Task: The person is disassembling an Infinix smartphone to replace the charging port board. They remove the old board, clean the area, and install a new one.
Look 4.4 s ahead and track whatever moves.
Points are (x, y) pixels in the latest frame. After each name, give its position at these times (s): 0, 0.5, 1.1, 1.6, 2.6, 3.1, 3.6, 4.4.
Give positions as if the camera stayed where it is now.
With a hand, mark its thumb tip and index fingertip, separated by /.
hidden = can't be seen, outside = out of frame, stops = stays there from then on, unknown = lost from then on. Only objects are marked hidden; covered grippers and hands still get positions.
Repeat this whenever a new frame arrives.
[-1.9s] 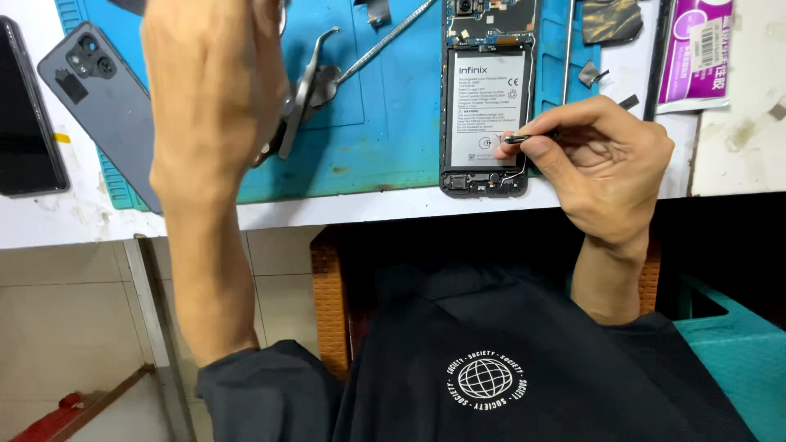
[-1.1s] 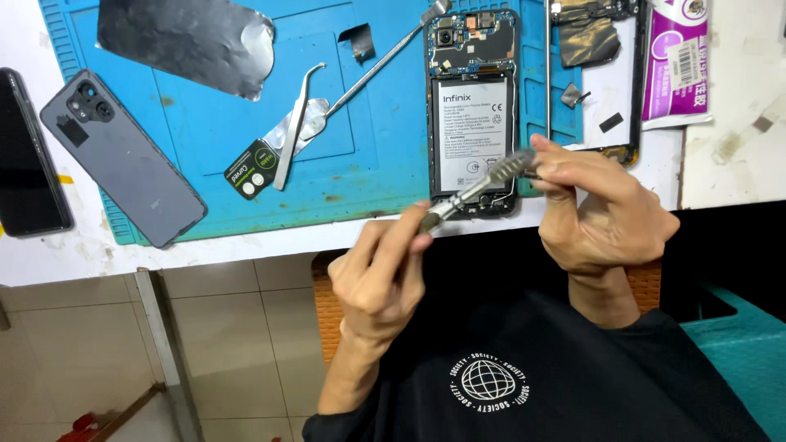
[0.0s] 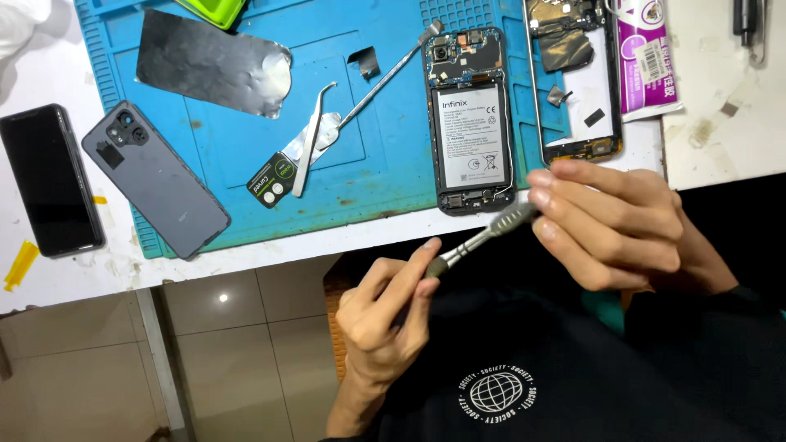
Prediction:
white and green toothbrush: (442, 263) (426, 259) (410, 264) (440, 247) (383, 221) (386, 225) (449, 172) (448, 175)
small blue charging port board: hidden (517, 218) (519, 168) (511, 159) (497, 157) (498, 157) (494, 175) (499, 173)
left hand: (416, 270)/(413, 241) (416, 274)/(408, 245) (402, 261)/(391, 234) (421, 251)/(405, 226) (395, 238)/(384, 216) (392, 238)/(388, 205) (485, 176)/(483, 172) (480, 178)/(480, 169)
right hand: (544, 209)/(542, 217) (537, 217)/(529, 227) (558, 194)/(535, 164) (514, 153)/(522, 141) (502, 159)/(500, 148) (503, 160)/(503, 152) (491, 176)/(495, 160) (492, 177)/(494, 156)

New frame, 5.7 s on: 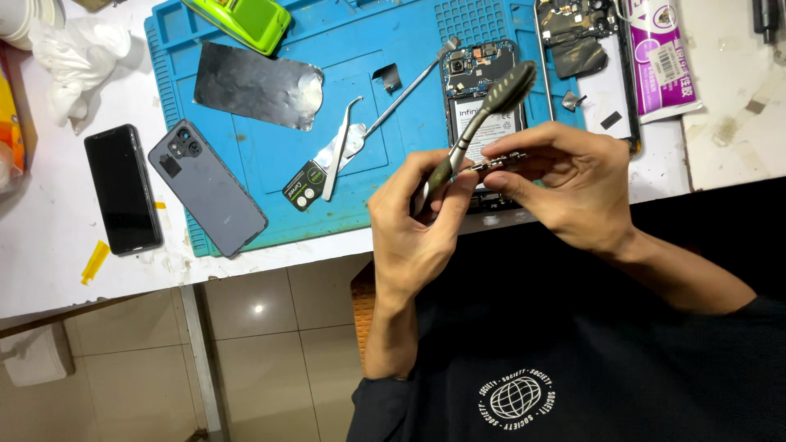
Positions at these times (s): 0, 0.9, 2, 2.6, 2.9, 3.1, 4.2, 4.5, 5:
white and green toothbrush: (447, 168) (446, 196) (414, 198) (409, 204) (393, 191) (398, 189) (431, 243) (409, 227) (432, 239)
small blue charging port board: (497, 162) (492, 151) (480, 173) (479, 179) (482, 163) (483, 162) (523, 226) (524, 233) (534, 240)
left hand: (470, 173)/(464, 170) (431, 199)/(434, 192) (398, 202)/(397, 188) (393, 206)/(396, 191) (392, 204)/(397, 191) (393, 200)/(399, 191) (418, 252)/(426, 235) (414, 246)/(416, 222) (414, 252)/(422, 221)
right hand: (483, 184)/(489, 148) (482, 174)/(487, 163) (472, 188)/(482, 188) (475, 186)/(485, 189) (477, 184)/(485, 184) (480, 184)/(481, 185) (558, 206)/(545, 197) (552, 219)/(537, 209) (604, 256)/(551, 200)

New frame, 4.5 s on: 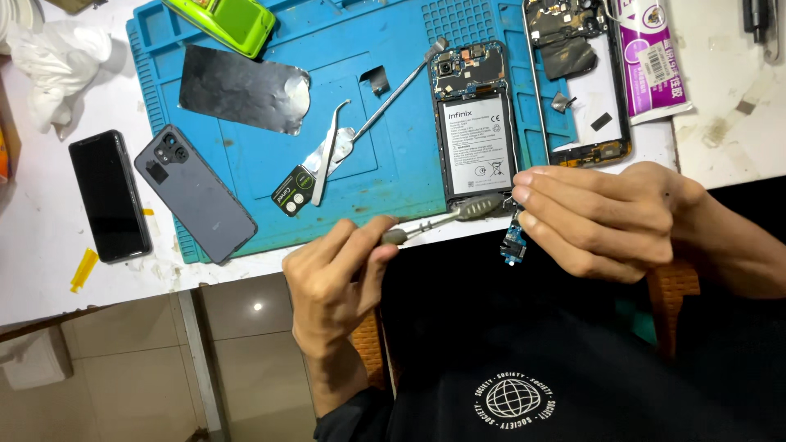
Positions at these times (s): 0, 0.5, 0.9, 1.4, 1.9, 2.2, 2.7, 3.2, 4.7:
white and green toothbrush: (398, 235) (422, 247) (450, 256) (452, 246) (432, 241) (452, 243) (420, 225) (376, 152) (376, 155)
small blue charging port board: (513, 239) (524, 245) (560, 271) (574, 263) (582, 256) (571, 240) (566, 190) (494, 140) (496, 205)
left hand: (402, 254)/(405, 229) (402, 261)/(411, 228) (438, 270)/(445, 229) (450, 267)/(454, 225) (441, 255)/(444, 215) (436, 256)/(443, 220) (431, 233)/(437, 208) (382, 184)/(375, 157) (482, 220)/(477, 205)
right hand: (541, 226)/(525, 214) (594, 261)/(541, 204) (559, 221)/(573, 237) (575, 228)/(585, 231) (577, 219)/(595, 227) (575, 207)/(583, 207) (548, 206)/(572, 168) (503, 133)/(506, 132) (516, 206)/(526, 185)

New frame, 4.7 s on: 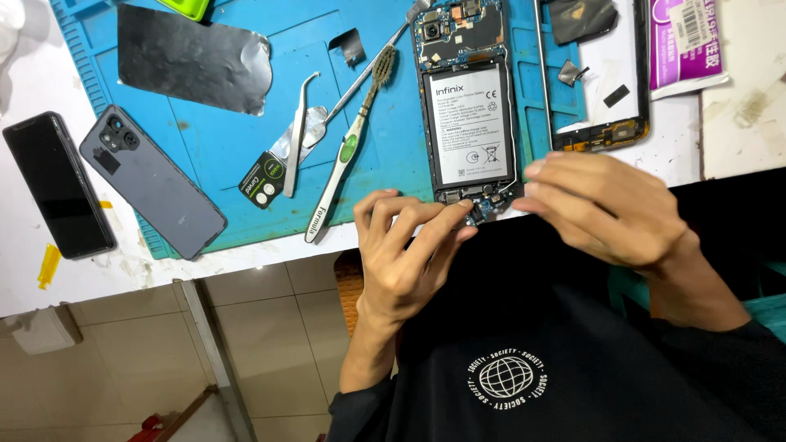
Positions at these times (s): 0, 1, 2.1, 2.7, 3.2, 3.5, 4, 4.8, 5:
small blue charging port board: (489, 205) (476, 211) (483, 205) (488, 215) (489, 202) (495, 201) (503, 194) stops
left hand: (473, 223)/(466, 204) (460, 227)/(452, 211) (464, 201)/(460, 205) (491, 235)/(486, 229) (461, 209)/(461, 204) (467, 209)/(469, 211) (479, 202)/(479, 200) (477, 196)/(498, 195) (484, 207)/(496, 194)
right hand: (512, 204)/(523, 184) (543, 182)/(525, 174) (502, 212)/(506, 199) (506, 246)/(486, 222) (552, 174)/(518, 167) (568, 169)/(532, 166) (530, 175)/(538, 164) (524, 189)/(534, 173) (532, 200)/(515, 189)

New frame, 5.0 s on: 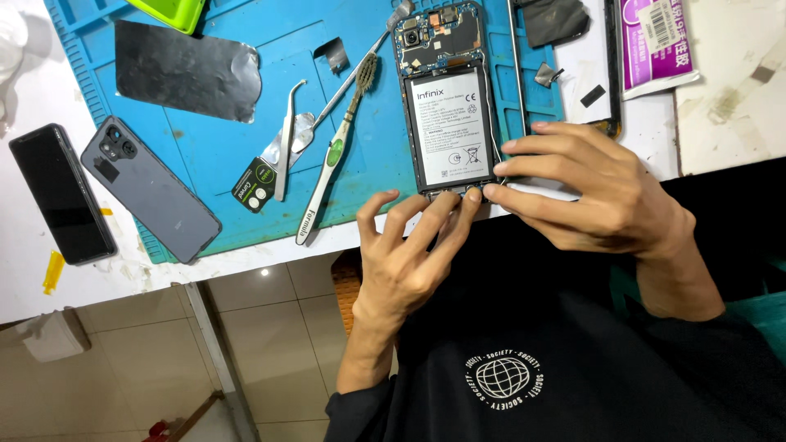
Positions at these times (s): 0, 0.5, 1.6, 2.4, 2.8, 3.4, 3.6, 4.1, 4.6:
left hand: (462, 207)/(473, 194) (452, 209)/(459, 203) (470, 195)/(480, 186) (473, 187)/(481, 185) (480, 193)/(480, 192) (443, 214)/(448, 211) (456, 220)/(464, 209) (459, 222)/(466, 208) (459, 229)/(469, 205)
right hand: (510, 199)/(491, 189) (505, 200)/(489, 189) (507, 196)/(498, 188) (501, 198)/(509, 186) (503, 184)/(500, 171) (498, 197)/(493, 184) (499, 197)/(491, 182) stops

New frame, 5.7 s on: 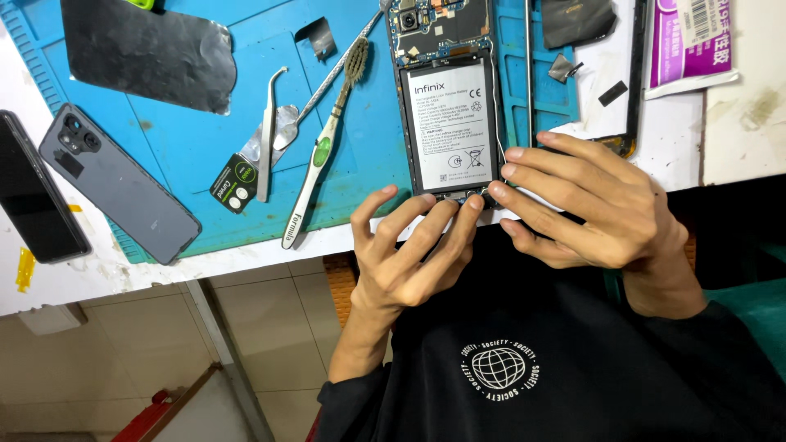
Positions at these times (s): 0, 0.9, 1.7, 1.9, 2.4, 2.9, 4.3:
left hand: (466, 215)/(477, 205) (467, 227)/(476, 202) (473, 214)/(481, 203) (467, 223)/(479, 206) (469, 216)/(481, 205) (471, 229)/(481, 204) (441, 220)/(447, 196)
right hand: (504, 218)/(497, 187) (507, 215)/(500, 183) (506, 214)/(501, 186) (508, 219)/(501, 189) (508, 217)/(501, 190) (510, 217)/(501, 188) (536, 187)/(501, 181)

